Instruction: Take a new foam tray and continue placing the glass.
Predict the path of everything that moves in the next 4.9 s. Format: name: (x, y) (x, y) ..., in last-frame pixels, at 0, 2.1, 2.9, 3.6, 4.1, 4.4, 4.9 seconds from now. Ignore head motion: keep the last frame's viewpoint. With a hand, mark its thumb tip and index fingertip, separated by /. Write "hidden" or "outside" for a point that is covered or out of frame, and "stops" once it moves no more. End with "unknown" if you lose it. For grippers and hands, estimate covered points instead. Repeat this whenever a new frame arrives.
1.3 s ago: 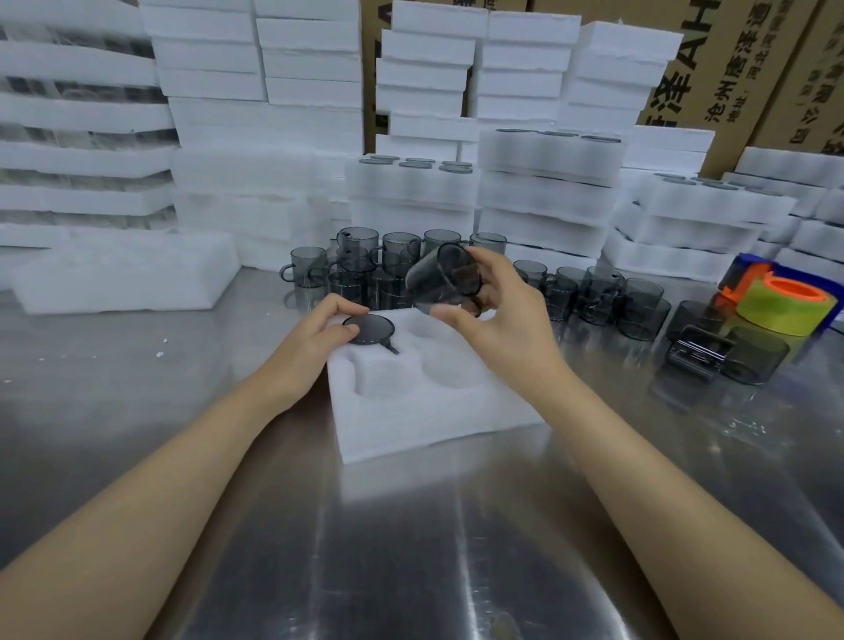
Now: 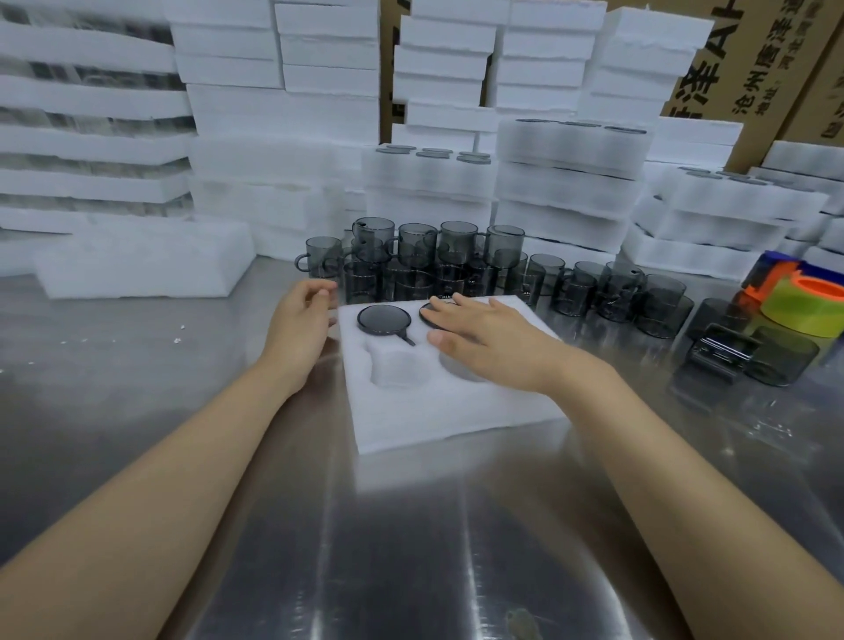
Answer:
smoky glass mug: (373, 239) (453, 290) (511, 287) (502, 307) stops
left hand: (319, 285)/(337, 281) (395, 287)/(426, 264) (367, 315)/(391, 301) (365, 313)/(391, 300) (366, 311)/(390, 297) (372, 309)/(392, 286) (394, 249)/(373, 245)
right hand: (430, 329)/(418, 305) (442, 320)/(472, 260) (488, 293)/(517, 239) (492, 310)/(497, 281) (472, 313)/(480, 284) (464, 320)/(477, 296) (468, 324)/(476, 296)

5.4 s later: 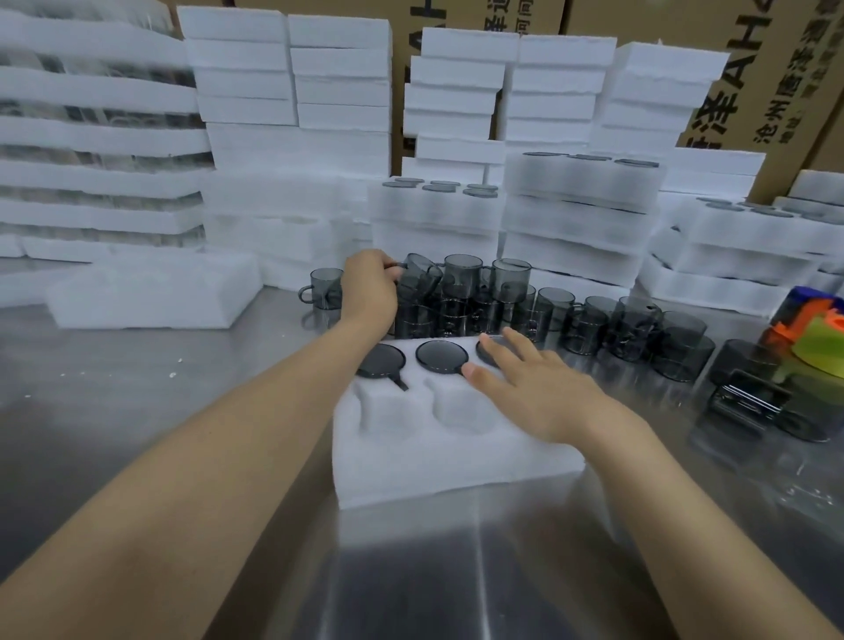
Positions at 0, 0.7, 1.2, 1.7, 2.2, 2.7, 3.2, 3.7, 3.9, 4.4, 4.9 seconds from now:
white foam tray: (451, 420) (451, 420) (451, 420) (451, 420) (451, 420) (451, 420) (451, 420) (445, 404) stops
smoky glass mug: (418, 278) (443, 322) (442, 332) (410, 350) (389, 400) (383, 398) (387, 403) (365, 397) (366, 393) (374, 390) (374, 390)
smoky glass mug: (510, 278) (510, 278) (510, 278) (510, 278) (510, 278) (510, 278) (510, 278) (510, 278) (510, 278) (510, 278) (511, 252)
left hand: (394, 266)/(404, 270) (400, 358)/(406, 341) (380, 334)/(399, 317) (356, 326)/(375, 311) (356, 375)/(368, 367) (340, 369)/(374, 374) (365, 354)/(361, 380) (352, 385)/(370, 388) (364, 371)/(380, 369) (370, 362)/(368, 345) (369, 356)/(368, 340)
right hand: (465, 365)/(478, 331) (458, 349)/(460, 287) (431, 364)/(451, 289) (406, 364)/(425, 292) (378, 414)/(403, 381) (368, 429)/(357, 373) (377, 429)/(355, 388) (360, 446)/(347, 382) (361, 403)/(352, 359) (515, 303)/(527, 259) (515, 264)/(531, 257)

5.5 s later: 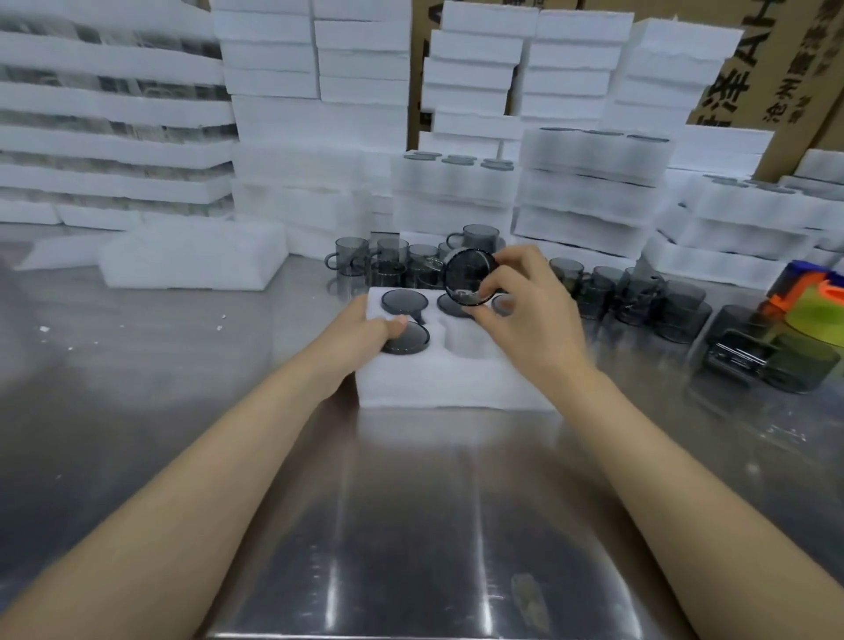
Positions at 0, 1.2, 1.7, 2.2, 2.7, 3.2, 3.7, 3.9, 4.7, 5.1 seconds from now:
smoky glass mug: (470, 276) (509, 254) (473, 297) (462, 332) (460, 338) (473, 340) stops
smoky glass mug: (479, 239) (479, 239) (479, 239) (479, 239) (479, 239) (479, 239) (475, 242) (471, 245) (507, 257) (522, 244)
left hand: (407, 316)/(417, 309) (416, 319)/(425, 310) (417, 319)/(428, 308) (438, 325)/(441, 311) (437, 327)/(440, 310) (474, 360)/(466, 343) (500, 365)/(466, 336) (501, 364)/(471, 328) (456, 331)/(476, 317) (455, 330)/(475, 315)
right hand: (476, 305)/(484, 297) (536, 241)/(521, 278) (487, 281)/(482, 302) (461, 328)/(472, 345) (451, 340)/(479, 364) (514, 249)/(495, 288) (478, 251)/(478, 227) (489, 246)/(486, 239) (498, 288)/(524, 211) (503, 259)/(537, 216)

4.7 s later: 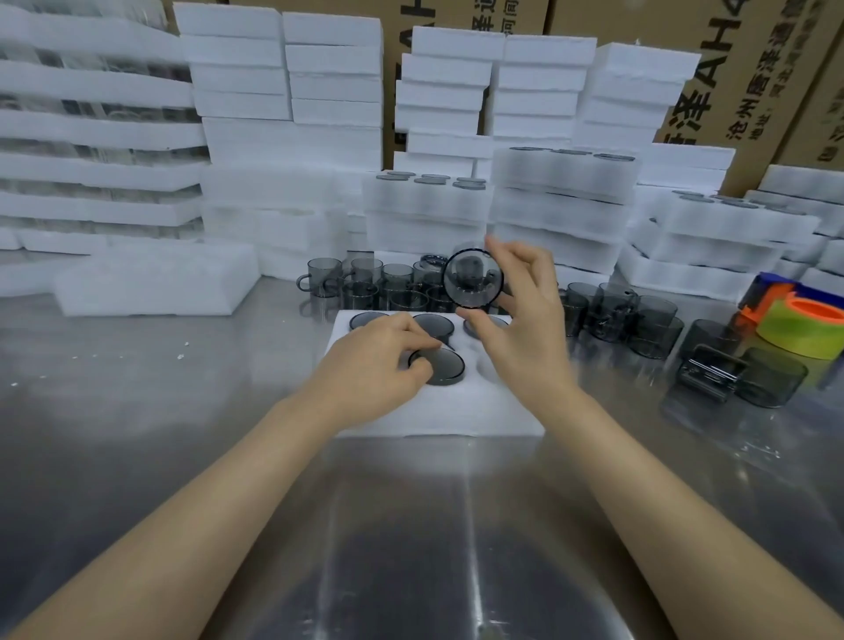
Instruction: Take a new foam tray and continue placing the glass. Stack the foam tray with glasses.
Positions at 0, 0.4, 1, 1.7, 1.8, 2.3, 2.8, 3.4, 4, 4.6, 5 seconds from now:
white foam tray: (439, 376) (439, 376) (439, 376) (439, 376) (439, 376) (439, 376) (439, 376) (435, 318) (434, 325) (428, 322) (416, 262)
smoky glass mug: (434, 325) (434, 325) (434, 325) (434, 325) (434, 325) (434, 325) (434, 325) (431, 272) (436, 283) (428, 279) (408, 220)
smoky glass mug: (480, 326) (480, 326) (480, 326) (480, 326) (480, 326) (480, 326) (480, 326) (498, 267) (499, 287) (487, 279) (474, 203)
smoky glass mug: hidden hidden hidden hidden hidden hidden hidden (362, 348) (367, 352) (359, 332) (338, 294)
smoky glass mug: (439, 366) (439, 366) (439, 366) (439, 366) (439, 366) (439, 366) (439, 366) (432, 344) (433, 355) (426, 332) (400, 284)
smoky glass mug: (472, 278) (485, 266) (506, 339) (503, 352) (503, 356) (502, 361) (500, 367) (507, 339) (502, 358) (495, 334) (479, 276)
left hand: (423, 355)/(445, 339) (423, 354)/(444, 337) (422, 352)/(444, 337) (421, 352)/(443, 337) (421, 352)/(443, 337) (423, 351)/(444, 336) (386, 314)/(381, 306) (326, 280)/(358, 299) (331, 296)/(350, 302) (350, 313)/(375, 321) (284, 264)/(357, 278)
right hand: (465, 310)/(487, 233) (467, 282)/(500, 237) (483, 329)/(540, 336) (473, 336)/(468, 303) (477, 335)/(464, 320) (479, 339)/(455, 313) (478, 338)/(475, 306) (510, 313)/(506, 267) (467, 373)/(502, 282) (479, 346)/(543, 264) (457, 329)/(486, 275)

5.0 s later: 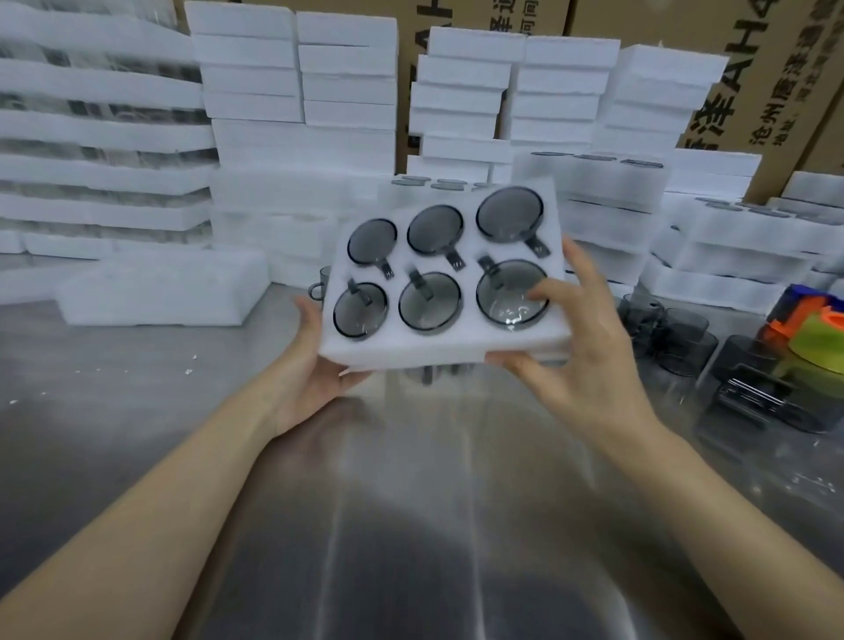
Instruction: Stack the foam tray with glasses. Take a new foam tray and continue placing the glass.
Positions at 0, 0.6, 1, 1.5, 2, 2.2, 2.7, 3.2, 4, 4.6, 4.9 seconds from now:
white foam tray: (446, 277) (432, 158) (426, 165) (438, 166) stops
white foam tray: (164, 288) (164, 288) (164, 288) (164, 288) (164, 288) (162, 285) (375, 327) (457, 444) (429, 461) (478, 441) (476, 437)
smoky glass mug: hidden (431, 320) (431, 320) (431, 320) (431, 320) (431, 320) (431, 320) (431, 320) (431, 320) (529, 269) (440, 279)
left hand: (303, 278)/(378, 292) (314, 286)/(377, 306) (325, 288)/(382, 309) (331, 298)/(363, 306) (258, 333)/(233, 285) (232, 323)/(210, 285) (419, 374)/(427, 310) (395, 341)/(410, 331) (370, 359)/(369, 330) (390, 387)/(394, 339) (408, 356)/(411, 318)
right hand: (490, 351)/(523, 293) (447, 158)/(482, 130) (458, 159)/(481, 138) (407, 249)/(373, 243) (474, 381)/(453, 392) (470, 370)/(450, 377) (512, 342)/(495, 332) (540, 335)/(526, 331) (477, 341)/(474, 301) (540, 289)/(546, 282) (460, 302)/(459, 295)

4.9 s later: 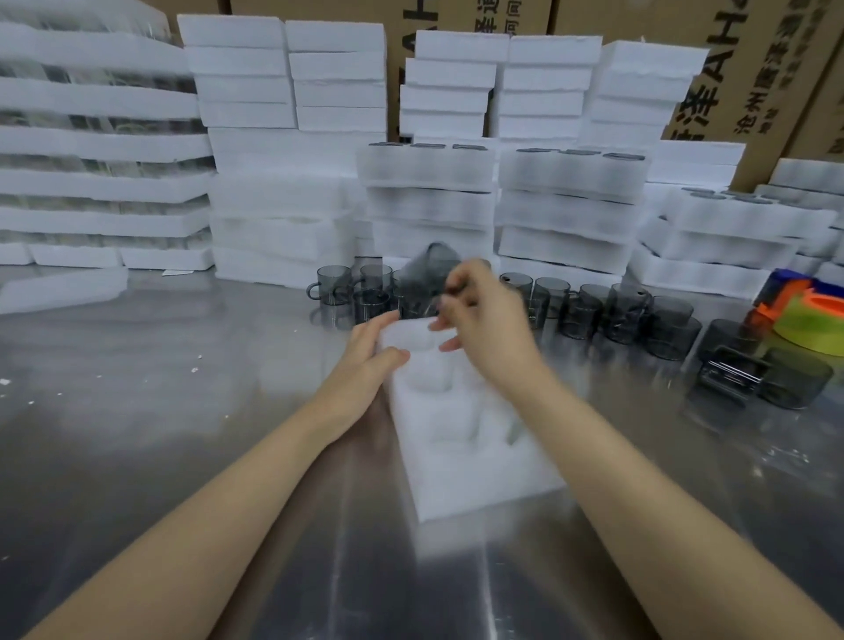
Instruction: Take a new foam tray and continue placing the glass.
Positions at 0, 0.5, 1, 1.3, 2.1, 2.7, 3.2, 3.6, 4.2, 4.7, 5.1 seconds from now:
white foam tray: (468, 422) (466, 421) (466, 421) (466, 421) (466, 421) (488, 421) (457, 420) (479, 381) (484, 389) stops
smoky glass mug: (427, 273) (415, 288) (421, 310) (414, 324) (409, 338) (404, 365) (367, 399) (412, 380) (418, 376) stops
smoky glass mug: (529, 306) (529, 306) (529, 306) (529, 306) (529, 306) (529, 306) (527, 306) (542, 291) (424, 292) (416, 319) (420, 324)
left hand: (402, 349)/(404, 312) (396, 343)/(400, 312) (397, 343)/(393, 302) (398, 339)/(400, 288) (393, 343)/(407, 318) (405, 451)/(401, 386) (383, 471)/(332, 425) (446, 434)/(391, 397) (382, 332)/(399, 320) (387, 334)/(401, 308) (390, 350)/(394, 306)
right hand: (448, 295)/(446, 288) (421, 295)/(432, 304) (407, 338)/(417, 265) (408, 339)/(406, 281) (417, 318)/(409, 303) (587, 312)/(569, 304) (541, 309)/(531, 284) (553, 302)/(552, 283) (451, 306)/(440, 306) (437, 311)/(428, 302) (432, 317)/(424, 314)

